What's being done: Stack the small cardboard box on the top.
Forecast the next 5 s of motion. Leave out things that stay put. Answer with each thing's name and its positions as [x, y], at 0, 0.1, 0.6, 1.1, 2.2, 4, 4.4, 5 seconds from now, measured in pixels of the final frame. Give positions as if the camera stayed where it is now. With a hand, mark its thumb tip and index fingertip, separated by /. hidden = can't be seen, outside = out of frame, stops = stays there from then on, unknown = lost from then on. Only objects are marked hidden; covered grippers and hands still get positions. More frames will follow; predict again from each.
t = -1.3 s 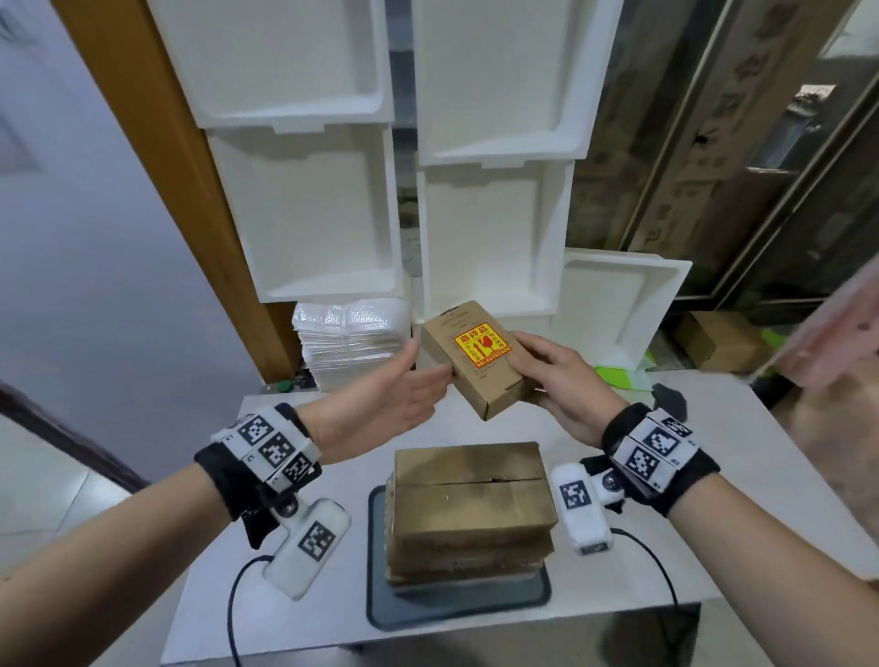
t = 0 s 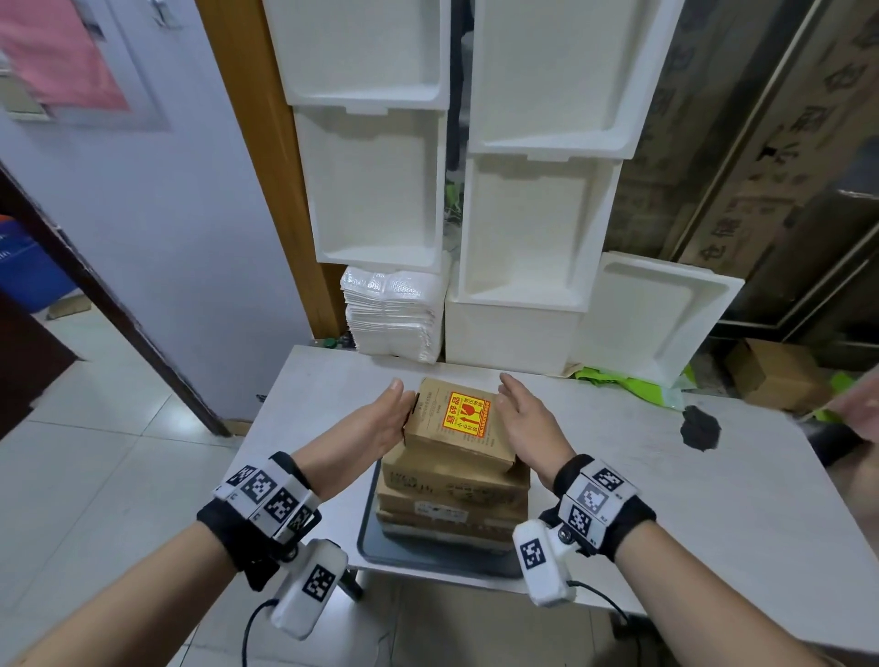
small cardboard box with yellow and red sticker: [457, 424] [460, 427] [462, 427] [460, 428] [553, 389] stops
blue-gray tray with stacked cardboard boxes: [442, 531] [442, 531] [442, 531] [442, 531] [442, 531] [509, 499] [512, 496] [512, 487]
left hand: [401, 380]/[414, 390] [402, 381]/[415, 392] [398, 396]/[437, 409] [403, 401]/[440, 411] [339, 443]/[359, 456] [429, 455]/[433, 463] [434, 452]/[438, 461] [442, 409]/[447, 406]
right hand: [499, 391]/[501, 369] [500, 391]/[504, 368] [518, 396]/[531, 381] [506, 405]/[521, 390] [558, 468]/[549, 475] unknown

